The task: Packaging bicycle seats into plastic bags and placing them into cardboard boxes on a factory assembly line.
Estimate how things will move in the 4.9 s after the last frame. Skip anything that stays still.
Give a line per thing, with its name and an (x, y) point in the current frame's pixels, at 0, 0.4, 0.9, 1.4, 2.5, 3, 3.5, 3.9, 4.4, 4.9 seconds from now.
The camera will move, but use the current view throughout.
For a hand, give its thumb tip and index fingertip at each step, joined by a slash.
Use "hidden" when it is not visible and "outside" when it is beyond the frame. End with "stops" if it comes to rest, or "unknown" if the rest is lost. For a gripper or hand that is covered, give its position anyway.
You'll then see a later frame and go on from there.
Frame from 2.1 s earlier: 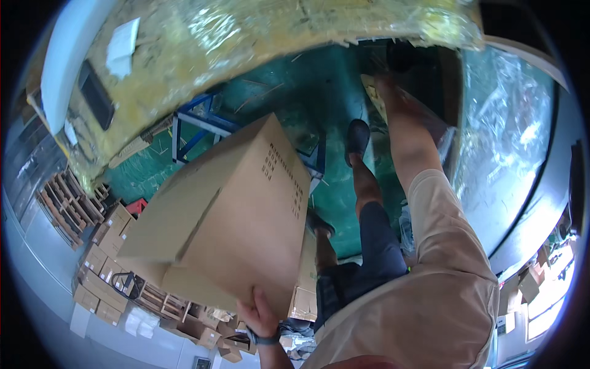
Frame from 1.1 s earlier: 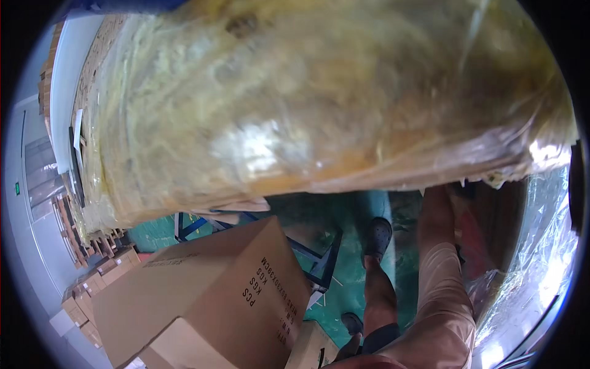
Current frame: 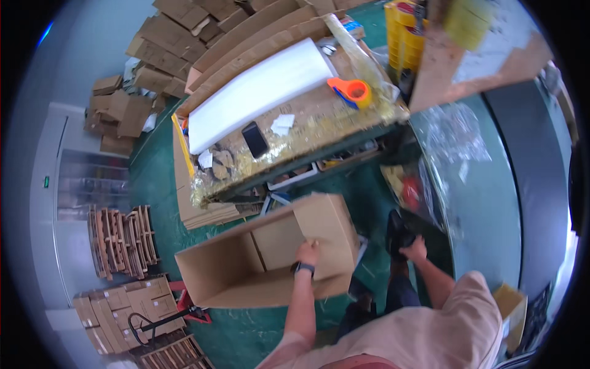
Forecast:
large open cardboard box: (269, 251) (267, 254) (277, 245) (314, 218) (360, 153) stops
shallow taped box of plastic bags: (510, 314) (510, 314) (510, 314) (510, 314) (510, 314) (510, 314) (510, 314) (510, 314) (502, 322) (513, 267)
black bicycle seat: (398, 233) (425, 228) (464, 206) (452, 208) (473, 223) (487, 222) (514, 291) (524, 342) (510, 317) (523, 272)
clear plastic bag: (452, 134) (452, 134) (452, 134) (452, 134) (452, 134) (452, 134) (452, 134) (457, 129) (444, 126) (523, 133)
left hand: (316, 241)/(309, 244) (339, 262)/(324, 245) (342, 257)/(331, 240) (402, 206)/(391, 186) (401, 170)/(403, 155) (484, 250)/(503, 241) (537, 212)/(538, 192) (470, 167)/(470, 152) (461, 148)/(454, 138) (558, 155)/(562, 151)
right hand: (401, 251)/(418, 238) (447, 253)/(446, 249) (480, 211)/(487, 212) (466, 185)/(487, 174) (474, 242)/(491, 243) (494, 261)/(479, 242) (507, 337)/(501, 307) (503, 356)/(502, 353) (495, 326)/(493, 331) (524, 297)/(519, 297)

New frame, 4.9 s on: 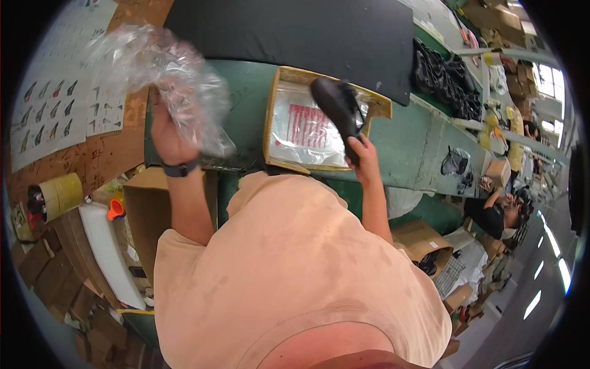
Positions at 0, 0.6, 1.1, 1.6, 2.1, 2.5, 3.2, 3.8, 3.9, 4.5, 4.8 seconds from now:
black bicycle seat: (338, 108) (392, 171) (397, 165) (411, 158) (389, 132) (392, 132) (179, 87) stops
black bicycle seat: hidden hidden (425, 77) (425, 77) (425, 77) (425, 77) (422, 70) (389, 169) (389, 170) (368, 131) (361, 126)
clear plastic bag: (171, 83) (332, 117) (314, 121) (323, 122) (361, 161) (394, 129) (179, 90) stops
clear plastic bag: hidden hidden hidden hidden hidden hidden (325, 126) (325, 126) (325, 126) (309, 124) (316, 127)
left hand: (166, 100)/(165, 85) (312, 137)/(308, 126) (333, 144)/(328, 142) (342, 137)/(339, 136) (348, 150)/(350, 149) (399, 116)/(397, 113) (300, 51)/(294, 48) (347, 135)/(343, 136) (347, 133)/(343, 134) (332, 132)/(331, 133) (345, 144)/(339, 143)
right hand: (352, 139)/(352, 139) (389, 183)/(394, 186) (398, 171)/(392, 174) (406, 179)/(404, 170) (397, 162)/(386, 153) (394, 164)/(413, 129) (430, 70)/(427, 77) (391, 191)/(390, 186) (387, 190)/(391, 184) (372, 168)/(375, 156) (373, 159)/(366, 150)

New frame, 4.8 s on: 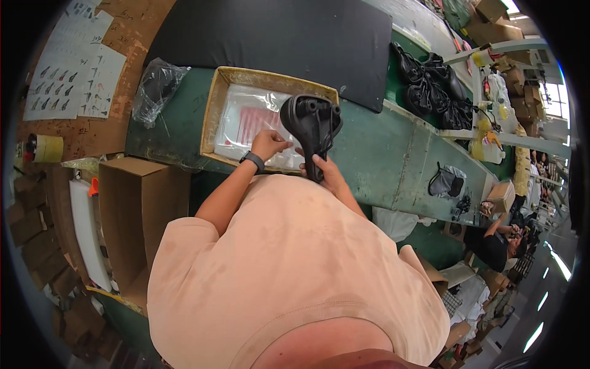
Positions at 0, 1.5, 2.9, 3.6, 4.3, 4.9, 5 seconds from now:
black bicycle seat: (312, 126) (261, 47) stops
black bicycle seat: hidden (403, 106) (348, 139) (350, 139) (312, 58) (271, 46) (271, 46)
black bicycle seat: hidden (408, 57) (408, 57) (408, 57) (408, 57) (402, 61) (406, 88)
clear plastic bag: (263, 127) (261, 45) stops
clear plastic bag: hidden (287, 113) (274, 136) (284, 148) (313, 54) (272, 46) (272, 46)
clear plastic bag: hidden hidden hidden hidden (319, 103) (288, 120) (278, 122)
left hand: (289, 144)/(284, 143) (284, 93)/(284, 93) (291, 155)/(289, 153) (276, 131)/(280, 136) (281, 29)/(286, 32) (293, 140)/(287, 113) (284, 141)/(275, 116)
right hand: (311, 156)/(308, 148) (426, 120)/(413, 115) (346, 183)/(329, 165) (345, 203)/(346, 172) (398, 87)/(397, 85) (415, 77)/(408, 77) (417, 106)/(401, 102)

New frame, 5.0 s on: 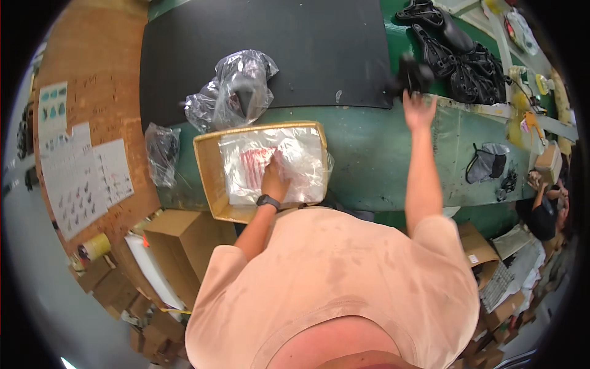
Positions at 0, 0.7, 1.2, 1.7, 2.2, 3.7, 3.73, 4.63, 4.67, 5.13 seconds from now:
black bicycle seat: (412, 77) (394, 204) (370, 227) (311, 237) (300, 255) (158, 102) stops
black bicycle seat: (435, 53) hidden hidden hidden hidden (408, 145) (404, 154) (370, 242) (363, 242) (257, 211)
clear plastic bag: (275, 166) (261, 194) (270, 158) (287, 225) (251, 242) (157, 100) stops
clear plastic bag: hidden hidden hidden hidden hidden (267, 167) (267, 167) (270, 165) (269, 167) (267, 242)
left hand: (289, 177)/(273, 156) (241, 199)/(237, 193) (279, 154)/(269, 156) (295, 239)/(301, 237) (228, 226)/(233, 218) (309, 163)/(305, 162) (310, 164)/(304, 163) (283, 161)/(289, 161) (280, 163)/(286, 164) (264, 229)/(268, 227)
right hand: (433, 93)/(415, 89) (383, 213)/(402, 211) (369, 227)/(363, 230) (333, 248)/(320, 233) (324, 268)/(319, 241) (438, 169)/(420, 153) (431, 178)/(411, 165) (367, 273)/(362, 242) (363, 274)/(358, 243) (278, 237)/(276, 223)

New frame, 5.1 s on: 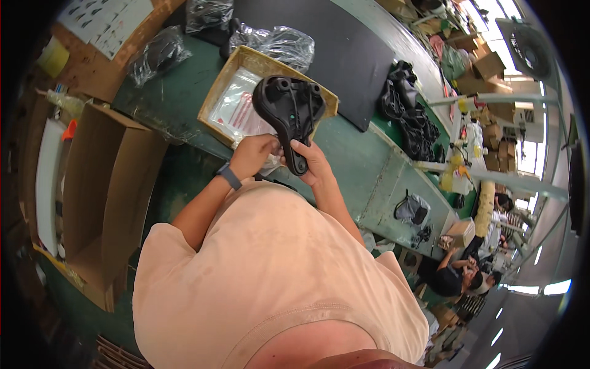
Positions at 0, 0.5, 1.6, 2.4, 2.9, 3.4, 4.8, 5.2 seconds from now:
black bicycle seat: (289, 111) (302, 137) (197, 28) stops
black bicycle seat: hidden hidden (391, 98) (342, 200) (348, 29) hidden (298, 129) (291, 124)
clear plastic bag: (265, 152) (277, 125) (197, 27) stops
clear plastic bag: hidden hidden (278, 107) (259, 118) (262, 114) hidden (258, 112) (290, 109)
left hand: (269, 140)/(270, 141) (289, 100)/(291, 103) (298, 109)/(298, 108) (296, 132)/(291, 131) (277, 128)/(274, 127) (231, 162)/(227, 156) (273, 120)/(271, 121) (280, 119)/(284, 121)
right hand: (294, 143)/(289, 136) (307, 173)/(322, 146) (402, 97)/(396, 102) (330, 211)/(353, 210) (393, 79)/(395, 54) outside (295, 151)/(306, 139) (306, 146)/(310, 130)

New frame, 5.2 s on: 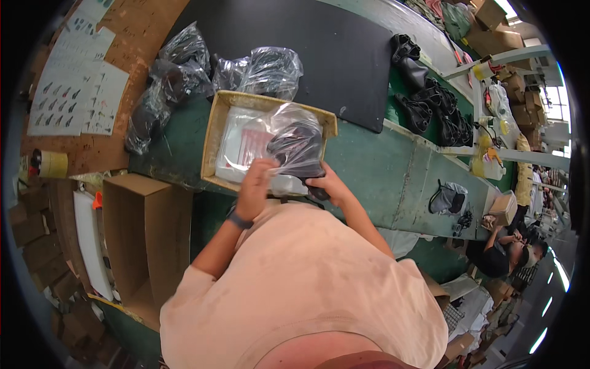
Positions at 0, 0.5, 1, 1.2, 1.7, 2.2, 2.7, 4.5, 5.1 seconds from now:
black bicycle seat: (298, 150) (248, 65) (237, 50) stops
black bicycle seat: (415, 112) (415, 112) (414, 115) (392, 143) (363, 212) (358, 176) (296, 157) (223, 65) (223, 65)
black bicycle seat: (413, 72) (413, 72) (413, 72) (413, 72) (413, 72) (413, 72) (413, 72) (417, 68) (401, 116)
clear plastic bag: (290, 140) (252, 60) (237, 48) stops
clear plastic bag: hidden (273, 150) (273, 150) (273, 150) (268, 149) (259, 150) (252, 191) (229, 62) (229, 62)
left hand: (270, 171)/(275, 171) (255, 62)/(267, 66) (289, 154)/(289, 152) (313, 164)/(306, 159) (298, 152)/(299, 154) (281, 162)/(283, 161) (270, 199)/(277, 198) (260, 81)/(258, 89) (259, 83)/(259, 89)
right hand: (311, 179)/(315, 158) (376, 112)/(377, 104) (399, 111)/(413, 110) (412, 141)/(411, 147) (352, 232)/(354, 232) (349, 210)/(345, 196) (294, 198)/(291, 191) (408, 82)/(419, 71) (397, 140)/(404, 122)

